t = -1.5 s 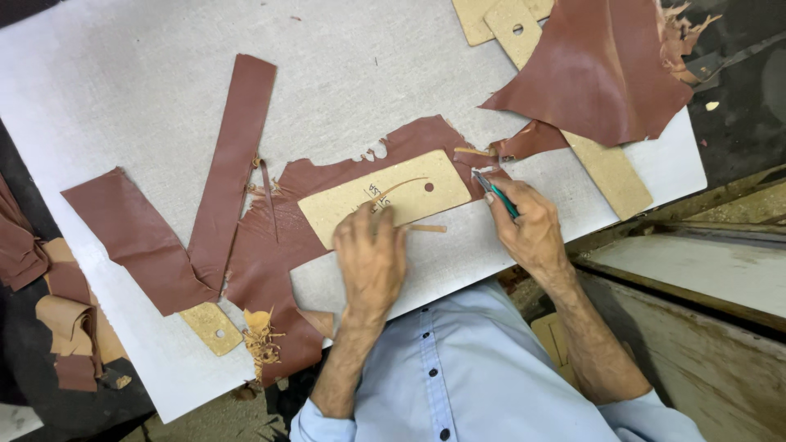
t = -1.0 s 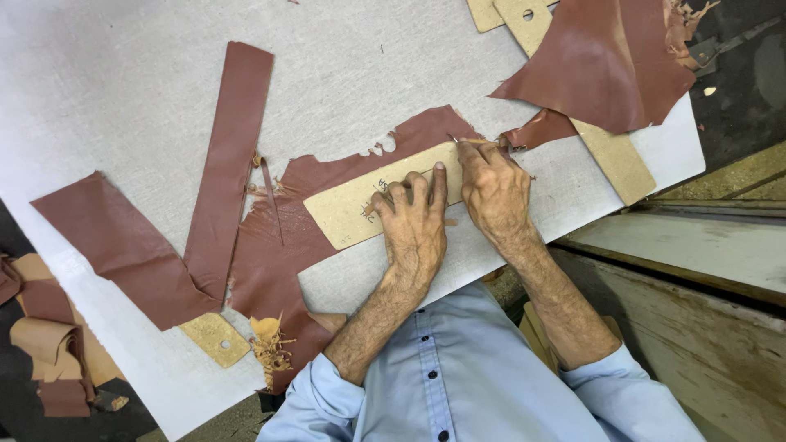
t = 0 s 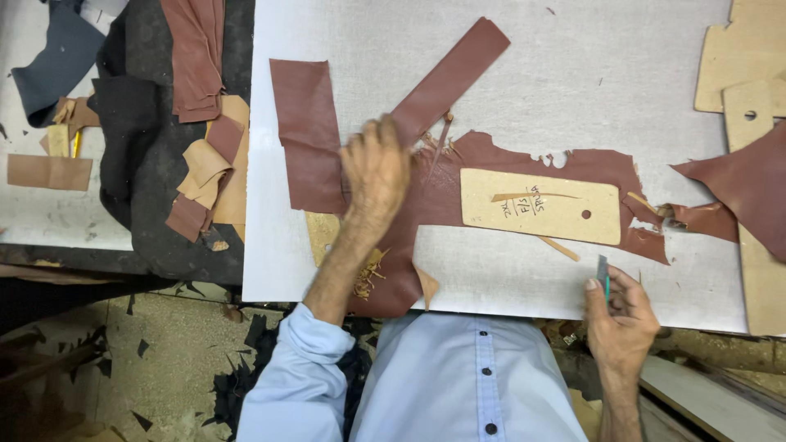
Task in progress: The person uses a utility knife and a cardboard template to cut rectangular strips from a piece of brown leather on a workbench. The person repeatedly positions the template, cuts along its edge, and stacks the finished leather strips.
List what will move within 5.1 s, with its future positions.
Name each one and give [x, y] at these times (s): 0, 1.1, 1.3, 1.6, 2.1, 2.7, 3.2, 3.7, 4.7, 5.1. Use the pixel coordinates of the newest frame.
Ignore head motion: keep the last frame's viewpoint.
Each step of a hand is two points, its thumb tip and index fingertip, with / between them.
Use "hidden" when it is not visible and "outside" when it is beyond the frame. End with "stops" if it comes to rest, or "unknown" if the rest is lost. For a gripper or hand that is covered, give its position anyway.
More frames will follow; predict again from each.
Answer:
teal utility knife: [604, 279] [584, 285] [584, 282] [578, 285] [576, 292] [572, 301] [764, 308] [660, 304] outside [536, 417]
bunch of long brown leather strips: [424, 104] [443, 90] [405, 88] outside outside outside outside outside hidden hidden
long narrow cardboard template: [759, 227] [759, 227] [759, 227] [759, 227] [759, 227] [759, 227] [759, 227] [660, 192] outside outside
left hand: [416, 152]/[393, 124] [403, 161]/[390, 148] [394, 133]/[405, 141] [391, 20]/[410, 38] unknown
right hand: [592, 284]/[608, 268] [566, 273]/[581, 261] [564, 272]/[580, 261] [562, 273]/[575, 265] unknown

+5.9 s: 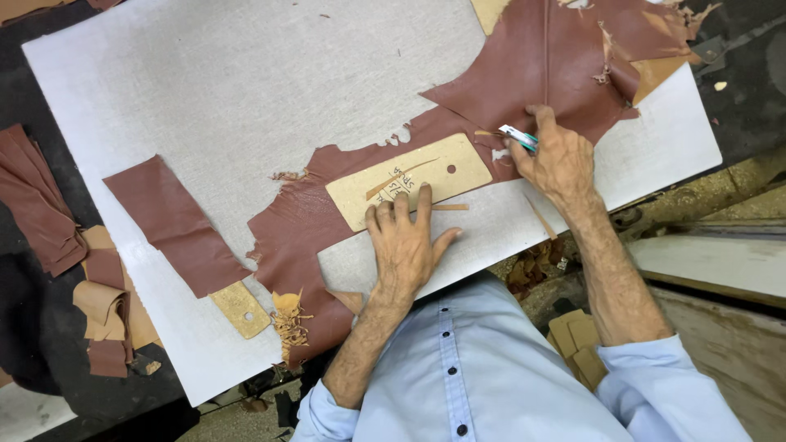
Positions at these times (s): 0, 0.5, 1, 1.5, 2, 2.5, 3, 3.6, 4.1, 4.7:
teal utility knife: [521, 138] [486, 116] [358, 174] [494, 145] [500, 190] [446, 229] [395, 266] [523, 251] [426, 257] [317, 278]
labelled rectangular cardboard template: [409, 182] [409, 182] [415, 184] [409, 194] [413, 183] [424, 180] [425, 181] [470, 227] [466, 239] [466, 239]
brown leather scrap with frayed end: [295, 276] [295, 276] [295, 276] [295, 276] [295, 276] [295, 276] [295, 276] [295, 276] [314, 287] [327, 294]
large creased brown leather offcut: [534, 76] [545, 61] [522, 92] stops
left hand: [458, 234]/[423, 190] [484, 253]/[431, 193] [492, 259]/[440, 204] [487, 268]/[433, 205] [459, 238]/[429, 192] [402, 167]/[432, 148] [392, 182]/[424, 152] [456, 261]/[452, 224] [312, 313]/[290, 303] [320, 319]/[307, 299]
right hand: [513, 142]/[534, 110] [490, 119]/[490, 107] [364, 182]/[345, 176] [453, 162]/[433, 150] [493, 190]/[494, 177] [348, 207]/[348, 196] [399, 277]/[391, 256] [502, 248]/[514, 227] [423, 262]/[413, 248] [342, 285]/[316, 272]

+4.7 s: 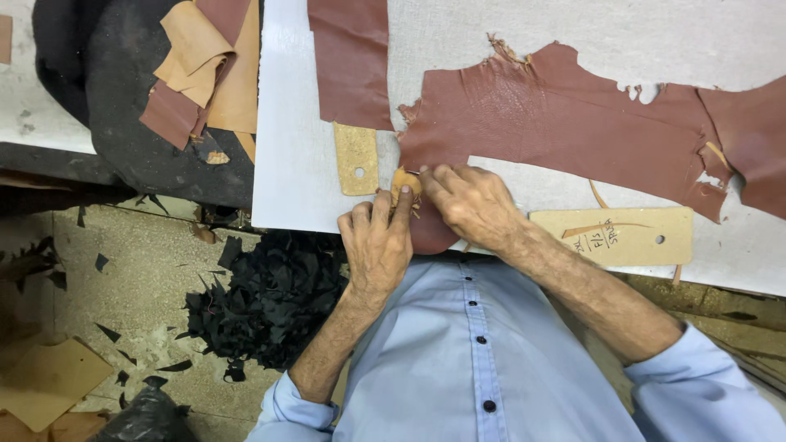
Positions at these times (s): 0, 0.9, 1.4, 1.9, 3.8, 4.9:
teal utility knife: [430, 174] [546, 246] [528, 258] [569, 256] hidden [641, 206]
labelled rectangular cardboard template: [610, 237] [610, 237] [610, 237] [611, 236] hidden [758, 201]
rectangular brown leather piece: [351, 55] [351, 55] [351, 55] [351, 55] [353, 12] [617, 159]
rectangular brown leather piece: [589, 141] [589, 141] [589, 141] [589, 141] [589, 141] [627, 124]
brown leather scrap with frayed end: [427, 196] [465, 141] [456, 134] [407, 184] [395, 204] [395, 204]
left hand: [403, 215]/[405, 188] [446, 94]/[425, 16] [411, 112]/[406, 89] [419, 130]/[391, 100] [333, 52]/[309, 51] [535, 156]/[565, 119]
right hand: [449, 198]/[434, 169] [521, 234]/[539, 208] [507, 250]/[525, 227] [553, 244]/[573, 225] unknown

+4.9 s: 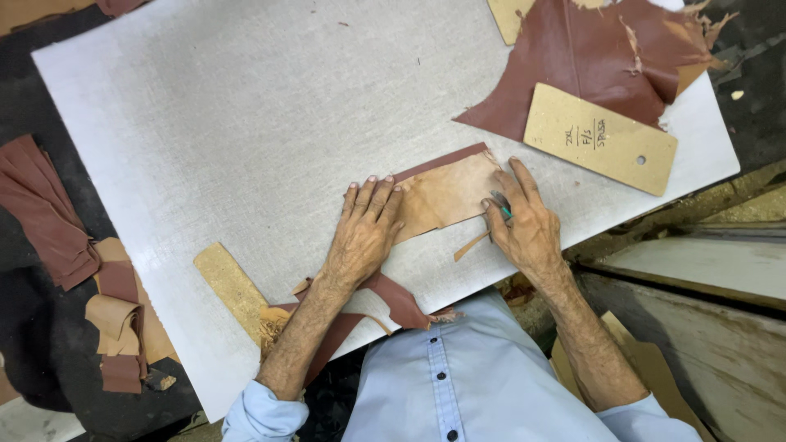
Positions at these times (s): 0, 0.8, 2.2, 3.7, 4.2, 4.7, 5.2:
teal utility knife: [502, 206] [485, 156] [424, 203] [570, 330] [558, 323] [519, 329] [621, 209]
rectangular brown leather piece: [440, 196] [392, 195] hidden hidden hidden hidden hidden
rectangular brown leather piece: [440, 162] [420, 220] hidden hidden hidden hidden hidden
brown leather scrap with frayed end: [322, 331] [322, 331] [322, 331] [365, 225] [380, 229] [463, 305] hidden
thin ragged leather scrap: [399, 301] [399, 301] [399, 301] [542, 277] [512, 290] [491, 311] hidden
left hand: [400, 223]/[399, 186] [400, 221]/[398, 192] [254, 325]/[235, 310] [356, 253]/[326, 220] [414, 269]/[415, 254] [462, 282]/[451, 248] [541, 307]/[545, 281]
right hand: [487, 206]/[499, 174] [448, 175]/[452, 153] [399, 210]/[402, 191] [552, 298]/[560, 297] [527, 313]/[530, 307] [510, 326]/[519, 303] [604, 202]/[630, 172]

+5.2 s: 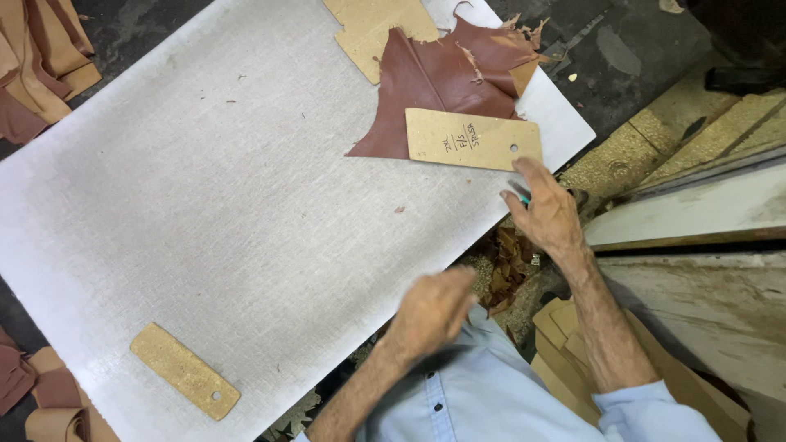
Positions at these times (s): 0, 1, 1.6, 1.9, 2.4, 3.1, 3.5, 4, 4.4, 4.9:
teal utility knife: [522, 196] [597, 226] [565, 333] [523, 441] [541, 371] [505, 132] [527, 226] [491, 311] [499, 103] [395, 162]
labelled rectangular cardboard template: [474, 140] [542, 169] [550, 250] [516, 373] [638, 404] [638, 404] [638, 404] [638, 404] hidden hidden
large creased brown leather offcut: [418, 92] [346, 212] [328, 242] [313, 233] [316, 245] [318, 251] [319, 249] [321, 249] [323, 247] [310, 270]
ragged brown leather offcut: [497, 61] [497, 61] [497, 61] [497, 61] [497, 61] [497, 61] [497, 61] [497, 61] [487, 57] [328, 193]
small tapered brown leather offcut: hidden [469, 125] [469, 125] [469, 125] [469, 125] [459, 126] [475, 182] [454, 321] hidden hidden
left hand: [477, 304]/[476, 279] [305, 248]/[301, 266] [286, 295]/[275, 287] [276, 292]/[249, 273] [288, 299]/[256, 278] [272, 307]/[240, 304] [276, 308]/[247, 303] [287, 305]/[262, 294] [285, 303]/[256, 295] [287, 299]/[263, 290]
right hand: [507, 195]/[518, 164] [579, 193]/[576, 199] [558, 297]/[557, 298] [534, 396]/[530, 396] [528, 359]/[540, 349] [492, 139]/[503, 137] [506, 221]/[515, 227] [489, 310]/[494, 306] [482, 106]/[497, 86] [352, 169]/[341, 153]

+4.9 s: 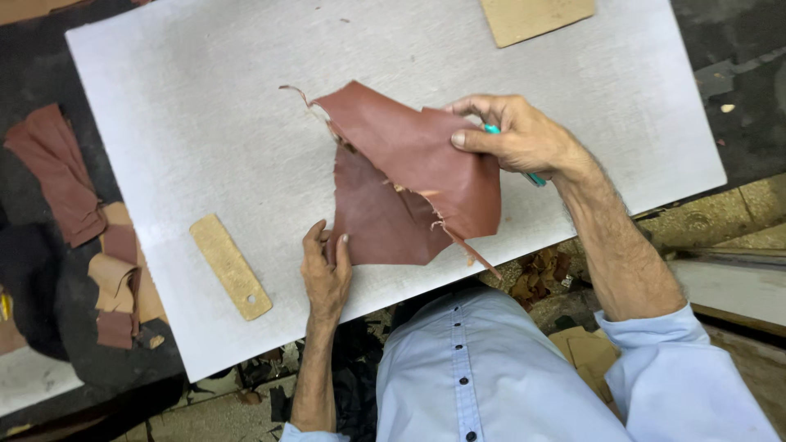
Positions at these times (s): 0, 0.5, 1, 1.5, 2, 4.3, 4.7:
teal utility knife: [506, 145] [547, 225] [563, 231] [526, 245] outside hidden hidden
large creased brown leather offcut: [375, 221] [382, 237] [390, 205] [430, 173] outside hidden hidden
ragged brown leather offcut: [424, 153] [415, 188] [390, 181] [428, 151] outside hidden hidden
small narrow cardboard template: [230, 266] [230, 266] [230, 266] [230, 266] [230, 266] [245, 242] [249, 251]
left hand: [342, 240]/[323, 223] [342, 239]/[328, 223] [393, 245]/[374, 206] [435, 225]/[431, 212] [467, 285]/[465, 266] [268, 276]/[220, 260] [175, 269]/[125, 272]
right hand: [460, 138]/[452, 116] [529, 214]/[537, 198] [544, 216]/[553, 207] [509, 235]/[511, 216] outside unknown

